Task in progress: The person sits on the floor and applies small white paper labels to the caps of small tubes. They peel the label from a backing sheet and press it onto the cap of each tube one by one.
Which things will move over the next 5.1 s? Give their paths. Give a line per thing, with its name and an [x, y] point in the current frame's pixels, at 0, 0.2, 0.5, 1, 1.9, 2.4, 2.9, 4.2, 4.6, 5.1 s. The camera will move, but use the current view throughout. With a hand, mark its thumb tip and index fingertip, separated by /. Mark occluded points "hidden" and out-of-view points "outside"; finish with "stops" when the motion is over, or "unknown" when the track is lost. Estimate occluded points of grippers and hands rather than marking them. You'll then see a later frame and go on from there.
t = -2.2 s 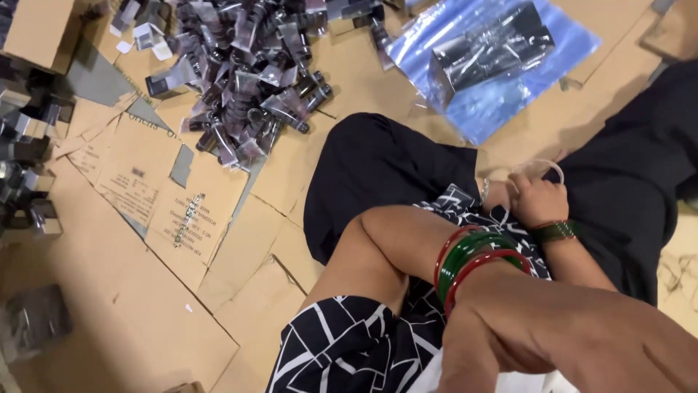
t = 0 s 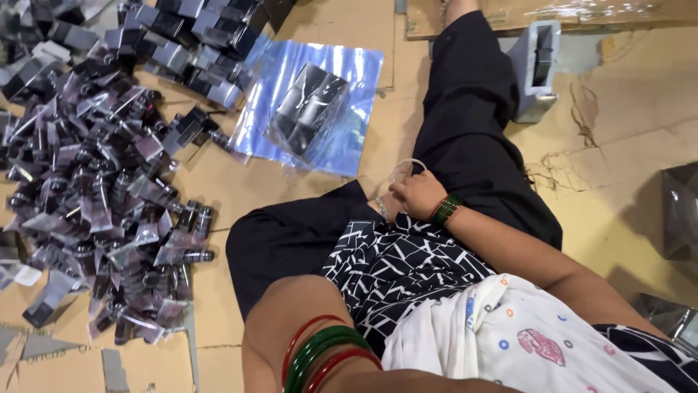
thin tape roll: [408, 177] [411, 174] [410, 166] [391, 171] [394, 175] [395, 180] [394, 182] [384, 171] [389, 166] [385, 161]
right hand: [398, 198]/[394, 190] [400, 197]/[396, 190] [404, 180]/[395, 159] [393, 168]/[389, 158] [397, 171]/[390, 159] [395, 159]/[393, 159] [395, 167]/[395, 163] [393, 164]/[393, 161] [397, 153]/[399, 154] [401, 151]/[400, 153]

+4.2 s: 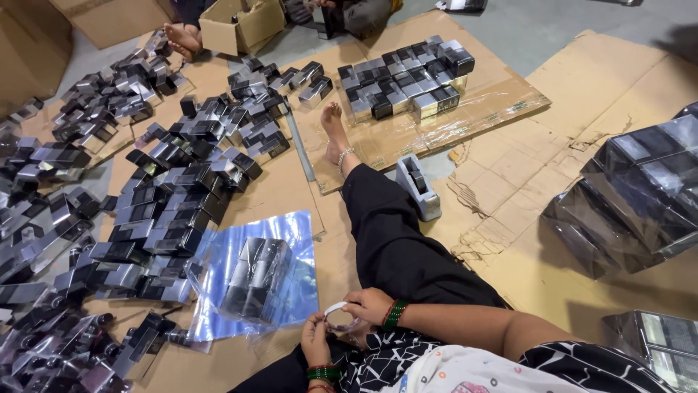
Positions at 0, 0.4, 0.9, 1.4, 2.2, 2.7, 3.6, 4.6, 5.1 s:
thin tape roll: [341, 318] [345, 312] [341, 309] [340, 312] [350, 295] [348, 299] [355, 301] [344, 307] [335, 319]
white paper strip: hidden hidden hidden [313, 314] [300, 334] [304, 327] [321, 332] [308, 326] [327, 301]
left hand: [322, 319]/[324, 311] [315, 321]/[319, 313] [333, 318]/[327, 310] [329, 329]/[322, 319] [310, 333]/[315, 328] [317, 335]/[323, 332] [328, 337]/[333, 335] [334, 334]/[321, 325] [312, 330]/[313, 328]
right hand: [344, 308]/[345, 306] [346, 298]/[349, 298] [350, 295]/[350, 297] [353, 305]/[346, 301] [356, 299]/[360, 299] [358, 292]/[354, 294] [352, 326]/[352, 289] [348, 337]/[334, 301] [346, 330]/[343, 322]

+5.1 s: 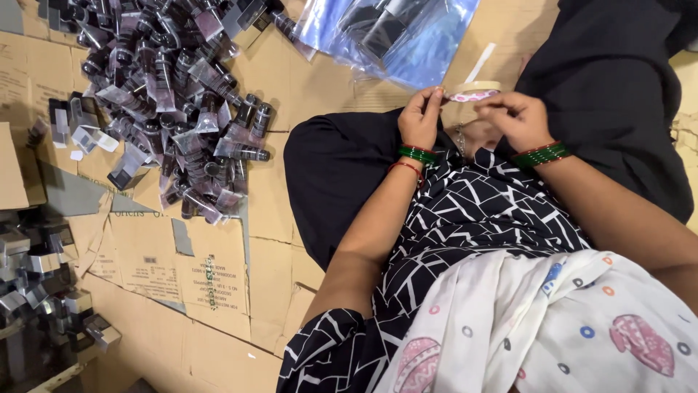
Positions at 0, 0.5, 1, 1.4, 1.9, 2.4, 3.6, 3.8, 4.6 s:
thin tape roll: [474, 93] [463, 101] [477, 103] [503, 79] [483, 118] [482, 123] [489, 125] [486, 122] [488, 93]
white paper strip: [479, 63] [451, 75] [416, 82] [450, 104] [462, 112] [425, 95] [451, 94] [476, 108] [476, 106]
left hand: [440, 92]/[441, 89] [440, 95]/[441, 90] [404, 84]/[411, 80] [435, 90]/[443, 89] [445, 94]/[454, 96] [362, 78]/[368, 76] [474, 118]/[483, 94] [469, 116]/[479, 95] [467, 116]/[468, 106]
right hand: [483, 113]/[483, 101] [475, 115]/[479, 109] [489, 104]/[488, 102] [493, 112]/[481, 90] [469, 135]/[468, 120] [481, 116]/[480, 118] [487, 105]/[483, 114] [482, 109]/[478, 117] [481, 111]/[483, 105]

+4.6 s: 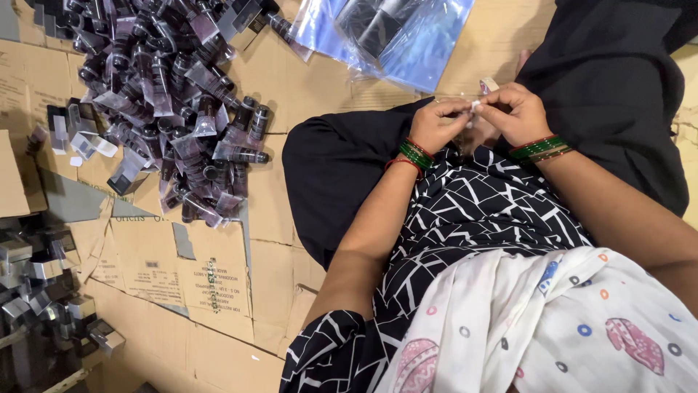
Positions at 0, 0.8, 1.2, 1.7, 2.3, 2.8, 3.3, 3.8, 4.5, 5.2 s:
thin tape roll: [487, 93] [481, 97] [482, 97] [483, 96] [481, 100] [485, 98] [474, 106] [475, 122] [475, 127] hidden
white paper strip: [476, 106] [475, 122] [476, 122] [477, 122] [475, 127] [460, 117] [462, 112] [462, 115] [469, 123] [467, 111]
left hand: [466, 115]/[468, 105] [468, 114]/[470, 83] [470, 117]/[474, 84] [469, 117]/[475, 85] [466, 105]/[473, 96] [447, 95]/[448, 78] [449, 96]/[455, 86] [445, 93]/[453, 83] [449, 97]/[456, 85] [462, 106]/[464, 103]
right hand: [480, 111]/[482, 105] [479, 109]/[479, 111] [479, 108]/[479, 111] [481, 109]/[482, 111] [476, 116]/[480, 115] [479, 115]/[479, 106] [477, 125]/[470, 111] [468, 132]/[464, 110] [469, 128]/[463, 122] [473, 122]/[470, 119]

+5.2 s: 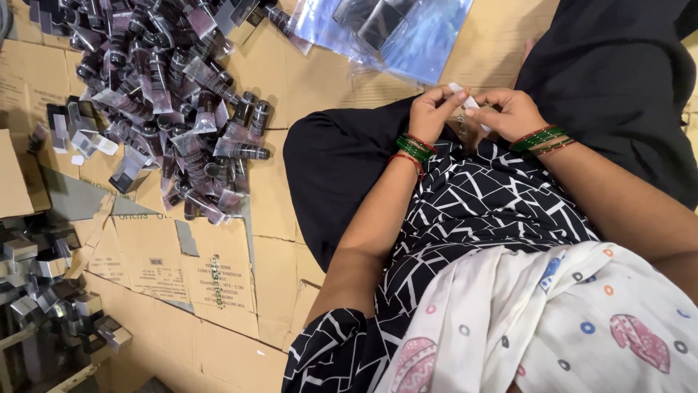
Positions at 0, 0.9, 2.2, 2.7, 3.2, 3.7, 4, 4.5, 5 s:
thin tape roll: hidden [492, 103] [491, 108] [492, 107] [485, 96] [476, 93] [467, 113] [473, 105] [472, 110]
white paper strip: [467, 102] [462, 99] [447, 96] [448, 96] [443, 103] [446, 104] [448, 102] [451, 103] [459, 107]
left hand: [461, 96]/[464, 93] [454, 93]/[455, 79] [415, 74]/[421, 71] [414, 76]/[419, 72] [419, 79]/[405, 80] [434, 83]/[425, 74] [440, 79]/[435, 77] [433, 76]/[438, 88] [444, 87]/[450, 87]
right hand: [473, 112]/[470, 109] [477, 108]/[476, 99] [475, 116]/[471, 101] [477, 114]/[476, 100] [484, 124]/[469, 116] [473, 125]/[467, 117] [473, 136]/[471, 130] [471, 137]/[473, 131] [471, 130]/[467, 122]

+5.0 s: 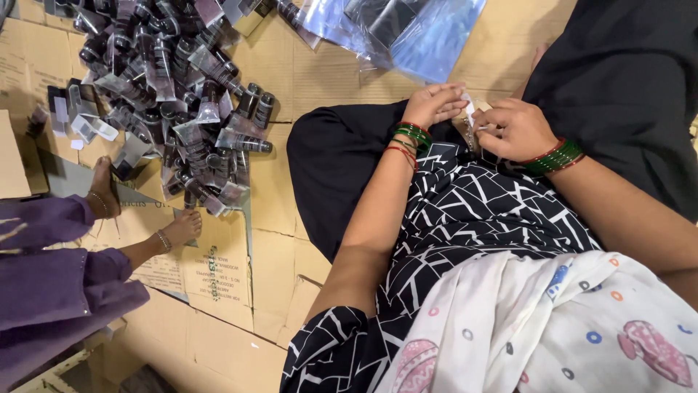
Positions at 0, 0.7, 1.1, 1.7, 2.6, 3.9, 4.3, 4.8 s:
thin tape roll: [482, 114] [507, 83] [512, 93] [513, 94] [514, 93] [527, 71] [533, 70] [533, 67]
white paper strip: [469, 110] [483, 113] [485, 111] [485, 112] [484, 112] [493, 105] stops
left hand: [454, 89]/[460, 88] [476, 107]/[479, 100] [478, 108]/[482, 99] [478, 111]/[483, 99] [482, 113]/[485, 101] [487, 122]/[487, 114] [489, 123]/[492, 109] [487, 125]/[493, 103]
right hand: [480, 134]/[477, 125] [489, 106]/[489, 89] [489, 103]/[497, 78] [490, 104]/[499, 78] [489, 105]/[494, 83] [506, 90]/[507, 88] stops

